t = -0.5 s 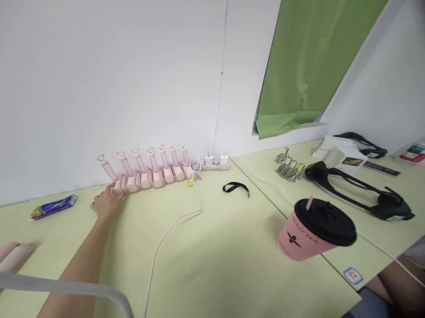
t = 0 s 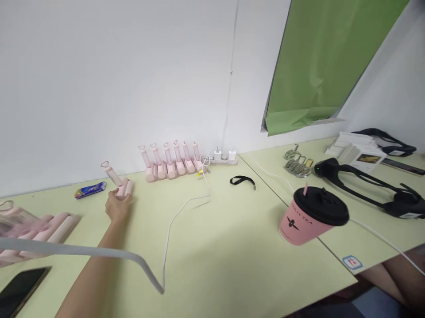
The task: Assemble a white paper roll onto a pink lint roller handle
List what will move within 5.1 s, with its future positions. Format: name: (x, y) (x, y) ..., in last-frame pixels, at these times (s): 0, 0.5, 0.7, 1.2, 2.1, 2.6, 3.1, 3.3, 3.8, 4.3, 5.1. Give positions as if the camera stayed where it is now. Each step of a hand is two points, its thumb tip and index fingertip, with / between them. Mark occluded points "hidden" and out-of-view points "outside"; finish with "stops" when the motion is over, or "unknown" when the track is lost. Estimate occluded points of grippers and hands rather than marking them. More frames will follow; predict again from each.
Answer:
white paper roll: (122, 191) (95, 241) (102, 267) (152, 245) (148, 252) (143, 246) (89, 235) (124, 223) (126, 239) (126, 239) (140, 219)
pink roller frame: (129, 189) (110, 237) (122, 255) (167, 233) (162, 237) (161, 230) (109, 228) (134, 220) (137, 229) (143, 222) (151, 212)
translucent roller cover: (121, 191) (95, 240) (102, 266) (145, 254) (76, 273) stops
translucent pink roller handle: (113, 176) (119, 258) (131, 280) (178, 233) (175, 241) (178, 231) (199, 205) (184, 238) (179, 235) (193, 223) (200, 205)
pink heart-shaped handle tip: (106, 165) (133, 265) (147, 292) (174, 264) (204, 232) hidden hidden hidden hidden (143, 227) (195, 213)
left hand: (130, 194)/(117, 191) (106, 248)/(113, 234) (122, 253)/(122, 234) (163, 216)/(165, 206) (137, 214)/(136, 204) (166, 223)/(155, 211) (112, 215)/(92, 216) (138, 217)/(124, 208) (177, 232)/(180, 225) (155, 221)/(154, 231) (148, 220)/(144, 206)

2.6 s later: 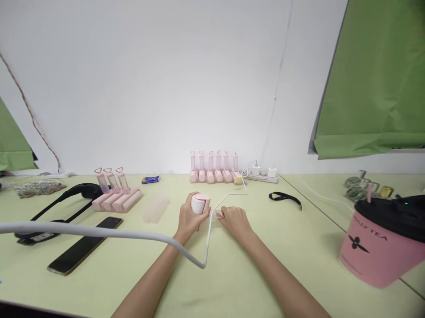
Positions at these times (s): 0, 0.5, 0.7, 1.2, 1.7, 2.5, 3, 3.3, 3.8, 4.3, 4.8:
white paper roll: (199, 204) (159, 195) (178, 197) (181, 205) (181, 205) (185, 203) (218, 211) (217, 215) (215, 217) (198, 250) (214, 213)
pink roller frame: (207, 206) (166, 199) (181, 201) (182, 209) (186, 206) (192, 203) hidden hidden hidden (177, 185) (177, 185)
translucent pink roller handle: (218, 215) (237, 201) (222, 224) (218, 220) (231, 215) (238, 202) (234, 200) (234, 200) (234, 200) (237, 201) (270, 188)
pink heart-shaped handle tip: hidden hidden hidden hidden (195, 196) (233, 204) (254, 209) stops
round pink end cap: hidden hidden hidden hidden hidden hidden hidden hidden hidden (200, 248) (224, 213)
left hand: (208, 207)/(200, 195) (169, 191)/(156, 189) (184, 201)/(175, 192) (214, 224)/(216, 220) (198, 206)/(195, 214) (189, 208)/(187, 196) (219, 218)/(218, 207) (213, 219)/(216, 209) (209, 222)/(215, 212) (200, 248)/(201, 228) (217, 225)/(211, 205)
right hand: (219, 214)/(223, 216) (246, 208)/(244, 207) (237, 216)/(226, 212) (227, 219)/(225, 219) (226, 213)/(230, 225) (248, 200)/(246, 196) (223, 207)/(220, 198) (224, 209)/(218, 202) (224, 214)/(217, 207) (229, 212)/(221, 205) (219, 220)/(220, 207)

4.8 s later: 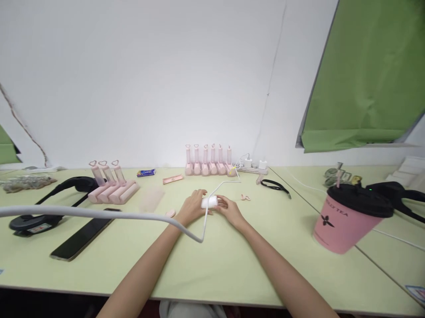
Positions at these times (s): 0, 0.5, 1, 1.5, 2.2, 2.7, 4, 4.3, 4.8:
white paper roll: (210, 202) (209, 201) (207, 197) (214, 195) (221, 192) (220, 194) (226, 194) (224, 195) (222, 195)
round pink end cap: (170, 214) (170, 214) (170, 214) (170, 214) (170, 214) (170, 214) (213, 195) (212, 194) (214, 191)
round pink end cap: (219, 202) (226, 199) (227, 204) (228, 200) (227, 193) (224, 193) (237, 193) (235, 195) (231, 198)
left hand: (212, 213)/(207, 195) (200, 207)/(200, 198) (191, 194)/(188, 187) (214, 199)/(212, 186) (226, 198)/(223, 185) (222, 200)/(222, 183) (214, 198)/(212, 189) (213, 197)/(210, 193) (210, 200)/(216, 191)
right hand: (214, 208)/(215, 197) (223, 203)/(226, 197) (230, 197)/(230, 194) (229, 202)/(229, 195) (227, 192)/(226, 190) (223, 197)/(223, 189) (230, 194)/(235, 194) (228, 195)/(230, 195) (227, 195)/(225, 195)

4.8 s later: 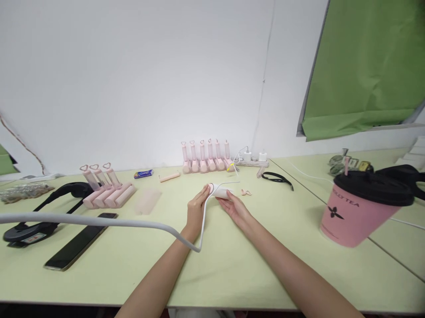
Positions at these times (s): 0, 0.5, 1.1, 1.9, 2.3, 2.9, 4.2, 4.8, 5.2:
white paper roll: (220, 192) (215, 189) (209, 195) stops
translucent pink roller handle: (261, 171) (261, 171) (261, 171) (257, 175) (246, 184) (212, 214) (222, 211) (227, 215) (229, 217)
round pink end cap: (211, 188) (204, 184) (196, 195) stops
round pink end cap: (229, 194) (226, 194) (222, 195) stops
left hand: (207, 197)/(213, 188) (207, 197)/(205, 181) (195, 193)/(195, 193) (188, 191)/(189, 191) (191, 192)/(194, 189) unknown
right hand: (226, 191)/(224, 191) (223, 193)/(225, 196) (222, 199)/(220, 194) (255, 181)/(250, 181) (256, 181)/(251, 179) (215, 228)/(205, 224) (225, 215)/(225, 212) (232, 210)/(233, 213) (234, 215)/(235, 218)

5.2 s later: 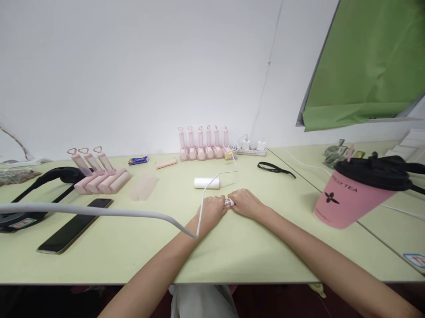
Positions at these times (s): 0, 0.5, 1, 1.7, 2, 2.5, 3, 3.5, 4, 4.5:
white paper roll: (207, 183) (207, 183) (207, 183) (207, 183) (207, 183) (211, 177) (220, 174) stops
pink roller frame: (166, 163) (166, 163) (166, 163) (166, 163) (166, 163) (166, 163) (166, 163) (173, 163) (202, 178) (211, 184)
translucent pink roller handle: (228, 202) (230, 203) (232, 201) (237, 175) (241, 177) (250, 167) stops
pink heart-shaped handle tip: hidden hidden hidden (250, 178) (255, 175) (264, 170) stops
round pink end cap: (195, 183) (195, 183) (195, 183) (195, 183) (195, 183) (205, 178) (215, 173) (211, 176) stops
left hand: (225, 205)/(221, 204) (225, 204)/(223, 206) (223, 200)/(225, 202) (204, 183)/(197, 169) (199, 182)/(196, 181) (199, 177)/(206, 169) (200, 168)/(200, 161) (171, 169)/(170, 166) (195, 181)/(200, 182) (214, 189)/(212, 179)
right hand: (233, 201)/(233, 203) (235, 202)/(234, 205) (236, 200)/(234, 202) (246, 179)/(247, 179) (244, 182)/(245, 174) (204, 182)/(213, 171) (216, 175)/(220, 169) (213, 178)/(217, 169) (212, 177)/(218, 168) (214, 180)/(220, 169)

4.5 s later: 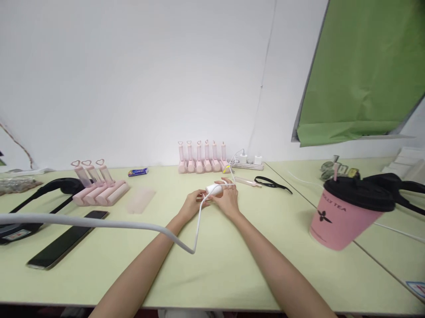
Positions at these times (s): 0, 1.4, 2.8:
white paper roll: (214, 189) (212, 187) (206, 196)
pink roller frame: (205, 198) (216, 196) (209, 214)
right hand: (209, 194)/(215, 183) (225, 182)/(223, 177) (215, 190)/(208, 189)

